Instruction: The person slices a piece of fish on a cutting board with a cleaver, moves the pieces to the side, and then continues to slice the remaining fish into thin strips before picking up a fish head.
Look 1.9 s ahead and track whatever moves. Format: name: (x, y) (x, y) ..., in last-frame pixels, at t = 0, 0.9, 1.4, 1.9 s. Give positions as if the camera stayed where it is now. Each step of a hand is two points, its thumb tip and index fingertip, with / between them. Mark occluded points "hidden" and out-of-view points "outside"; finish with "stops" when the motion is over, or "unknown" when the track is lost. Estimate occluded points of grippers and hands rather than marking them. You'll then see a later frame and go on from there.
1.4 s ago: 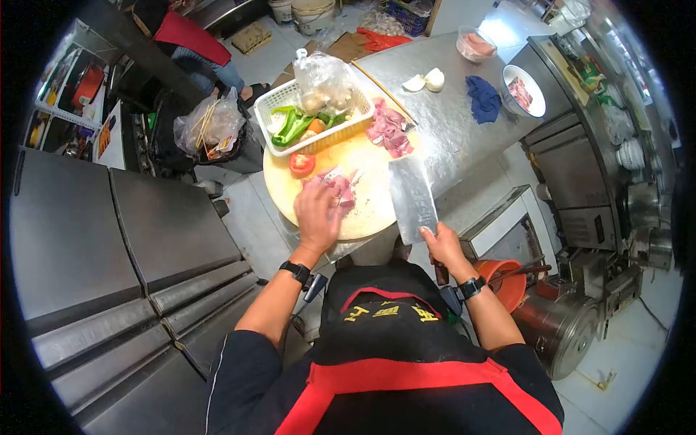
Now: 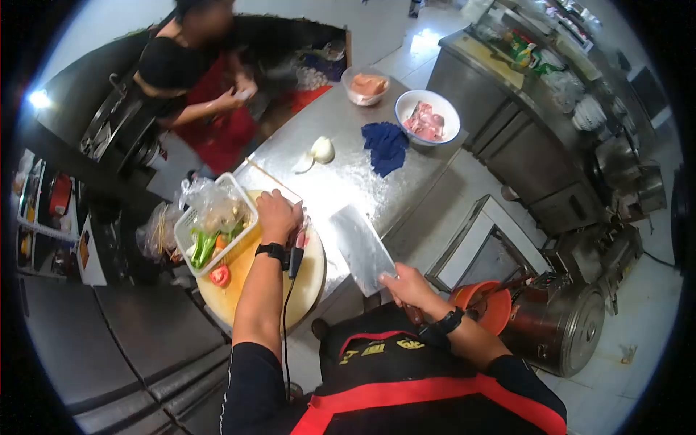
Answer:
cleaver with wooden handle: (367, 253) (316, 252) (168, 261) (263, 228)
left hand: (298, 203)/(280, 199) (332, 335)/(331, 289) (211, 324)/(173, 274) (142, 253)/(137, 249)
right hand: (381, 278)/(387, 280) (337, 268)/(330, 277) (197, 281)/(211, 296) (289, 298)/(282, 264)

